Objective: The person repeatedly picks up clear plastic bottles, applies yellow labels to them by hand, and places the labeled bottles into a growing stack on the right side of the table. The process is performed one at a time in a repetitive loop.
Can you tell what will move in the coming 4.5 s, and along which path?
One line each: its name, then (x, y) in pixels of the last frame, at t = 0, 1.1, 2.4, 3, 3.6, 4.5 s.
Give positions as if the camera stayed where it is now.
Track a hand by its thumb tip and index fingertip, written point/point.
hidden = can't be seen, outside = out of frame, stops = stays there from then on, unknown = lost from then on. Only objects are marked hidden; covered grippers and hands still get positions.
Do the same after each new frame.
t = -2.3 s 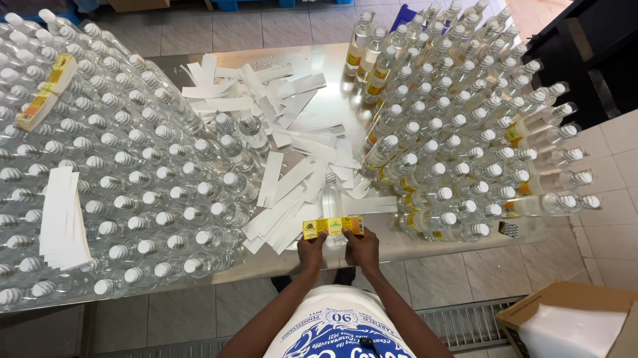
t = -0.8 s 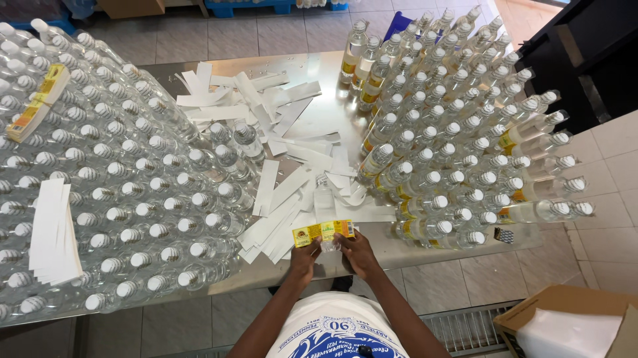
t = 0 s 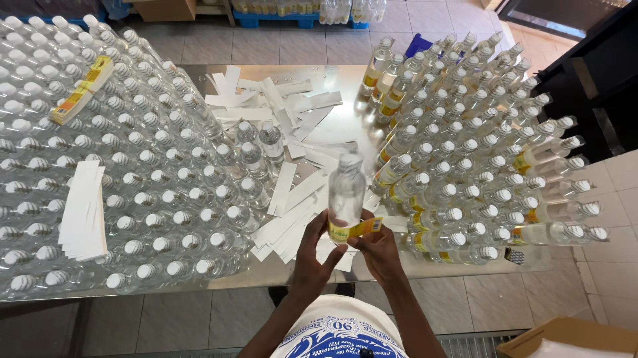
clear plastic bottle with white cap: (346, 197) (340, 242) (408, 225) (410, 210) (413, 205) (413, 205)
yellow bottle label: (349, 231) (363, 249) (396, 228) (398, 213) stops
pile of white paper strips: (297, 211) (297, 211) (314, 211) (310, 208) (304, 211) (304, 211)
left hand: (343, 247)/(326, 213) (363, 264)/(353, 226) (355, 230)/(348, 207) (336, 232)/(333, 216) (236, 238)/(239, 223) (89, 224)/(70, 226)
right hand: (348, 239)/(349, 214) (345, 264)/(363, 233) (390, 228)/(414, 224) (403, 221)/(402, 222) (381, 223)/(383, 209) (270, 153)/(292, 132)

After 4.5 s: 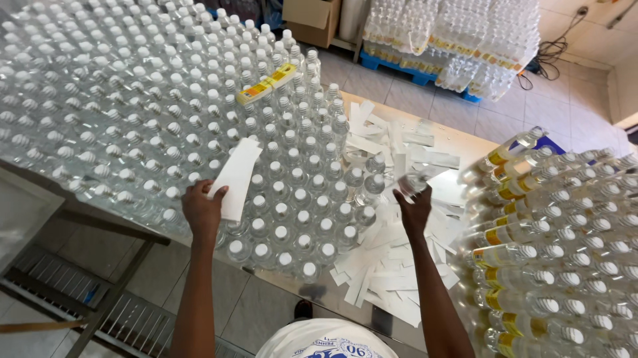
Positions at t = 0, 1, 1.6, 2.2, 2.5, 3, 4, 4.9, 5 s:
clear plastic bottle with white cap: (414, 183) (505, 277) (505, 277) (505, 277) (471, 273) (426, 250) (596, 279) stops
yellow bottle label: (231, 174) (416, 231) (474, 286) (436, 270) (405, 284) (386, 289) (444, 265) (461, 310) (464, 308)
left hand: (227, 188)/(213, 184) (387, 233)/(374, 209) (457, 277)/(453, 270) (408, 244)/(409, 240) (378, 249)/(377, 247) (354, 259)/(354, 257) (388, 262)/(380, 241) (461, 282)/(458, 278) (456, 277)/(452, 274)
right hand: (392, 191)/(418, 180) (439, 264)/(451, 256) (464, 290)/(483, 274) (465, 303)/(458, 291) (421, 273)/(448, 271) (387, 256)/(413, 245) (475, 284)/(465, 281) (476, 289)/(482, 273) (474, 285)/(488, 276)

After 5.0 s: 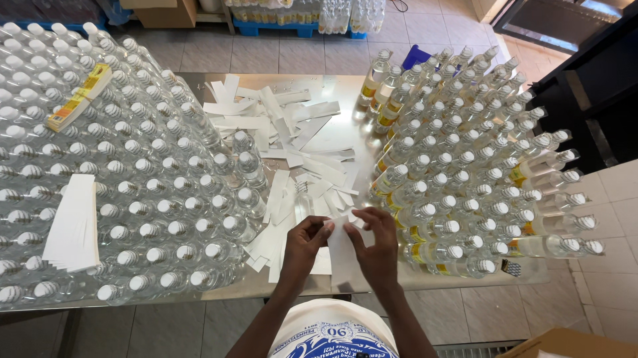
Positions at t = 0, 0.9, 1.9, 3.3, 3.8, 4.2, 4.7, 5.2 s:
yellow bottle label: (344, 251) (335, 239) (340, 220) (332, 238) (330, 234) (362, 221) (320, 244) (321, 241)
white backing paper strip: hidden hidden hidden hidden (308, 240) (270, 228) (275, 224) (275, 224)
left hand: (332, 224)/(333, 221) (329, 225)/(332, 225) (315, 221)/(317, 219) (320, 227)/(334, 225) (295, 235)/(296, 231) (253, 246)/(253, 248) (306, 232)/(319, 233) (305, 240)/(300, 234)
right hand: (346, 225)/(354, 212) (339, 235)/(341, 223) (362, 233)/(359, 238) (339, 242)/(334, 238) (347, 241)/(343, 236) (387, 223)/(382, 216) (341, 258)/(332, 258) (359, 245)/(352, 234)

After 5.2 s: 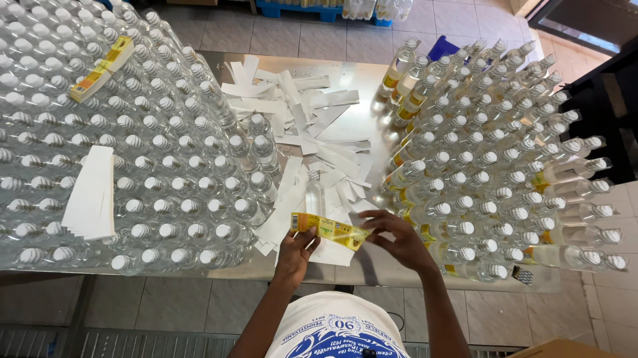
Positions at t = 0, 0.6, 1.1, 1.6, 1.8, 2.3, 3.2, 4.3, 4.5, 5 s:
clear plastic bottle with white cap: (315, 202) (315, 202) (315, 202) (315, 202) (315, 202) (315, 202) (315, 202) (328, 188) (344, 182) (331, 205)
yellow bottle label: (330, 231) (328, 225) (329, 212) (316, 221) (319, 223) (317, 224) (313, 224) (316, 215) (329, 209) (348, 231)
left hand: (314, 228)/(309, 222) (325, 230)/(324, 202) (337, 253)/(337, 248) (315, 226)/(310, 229) (315, 228)/(312, 235) (312, 229)/(308, 235) (312, 230)/(306, 235) (317, 224)/(295, 203) (310, 220)/(276, 204) (345, 236)/(330, 213)
right hand: (368, 238)/(362, 227) (338, 236)/(341, 224) (337, 214)/(338, 214) (329, 222)/(328, 230) (330, 222)/(331, 229) (328, 226)/(329, 232) (325, 227)/(327, 234) (332, 225)/(332, 208) (340, 223)/(344, 204) (343, 240)/(346, 213)

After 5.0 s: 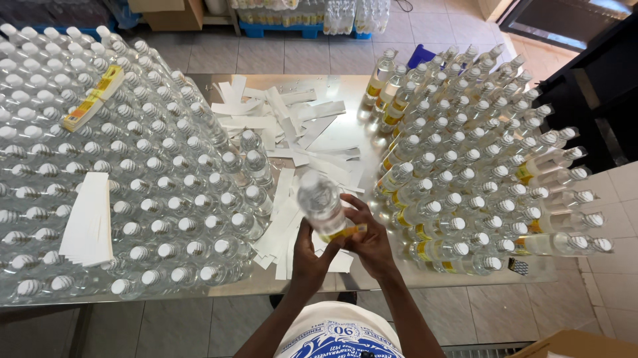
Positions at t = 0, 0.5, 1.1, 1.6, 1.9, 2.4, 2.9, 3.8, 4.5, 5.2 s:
clear plastic bottle with white cap: (324, 207) (305, 226) (344, 250) (391, 252) (404, 246) (419, 235) stops
yellow bottle label: (344, 233) (345, 229) (366, 251) (378, 263) (391, 248) (404, 237) stops
clear plastic bottle with white cap: (257, 168) (257, 168) (257, 168) (257, 168) (257, 168) (257, 168) (263, 169) (316, 214) stops
yellow bottle label: hidden hidden hidden hidden hidden (80, 215) (77, 224) (47, 200) (274, 200) (345, 230)
left hand: (342, 238)/(325, 217) (348, 243)/(330, 210) (366, 265)/(353, 224) (388, 270)/(389, 239) (371, 266)/(367, 232) (219, 259)/(223, 247) (71, 262)/(58, 256) (60, 227)/(53, 229) (252, 206)/(239, 196) (330, 223)/(328, 216)
right hand: (339, 241)/(340, 215) (351, 242)/(375, 220) (347, 258)/(363, 232) (372, 263)/(393, 244) (390, 252)/(414, 250) (385, 260)/(400, 254) (262, 187)/(268, 159) (312, 213)/(333, 206) (339, 209)/(341, 200) (337, 246)/(349, 216)

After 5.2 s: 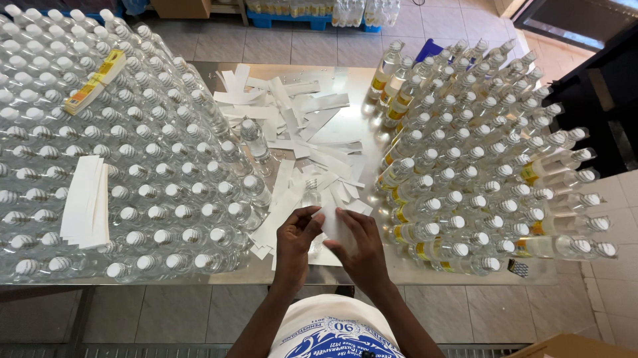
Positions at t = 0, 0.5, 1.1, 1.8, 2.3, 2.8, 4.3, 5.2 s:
yellow bottle label: (334, 225) (336, 243) (342, 224) (339, 217) (338, 225) (342, 219) (372, 221) (325, 237)
white backing paper strip: hidden hidden hidden hidden hidden hidden (305, 226) (278, 229)
left hand: (321, 217)/(320, 210) (338, 221)/(338, 214) (343, 227)/(343, 220) (320, 217)/(321, 211) (332, 222)/(326, 201) (337, 235)/(335, 212) (279, 221)/(284, 223) (330, 237)/(319, 231)
right hand: (326, 240)/(339, 210) (338, 232)/(342, 216) (349, 223)/(347, 217) (361, 227)/(359, 230) (353, 223)/(352, 218) (352, 221)/(345, 219) (413, 230)/(408, 226) (342, 227)/(337, 222)

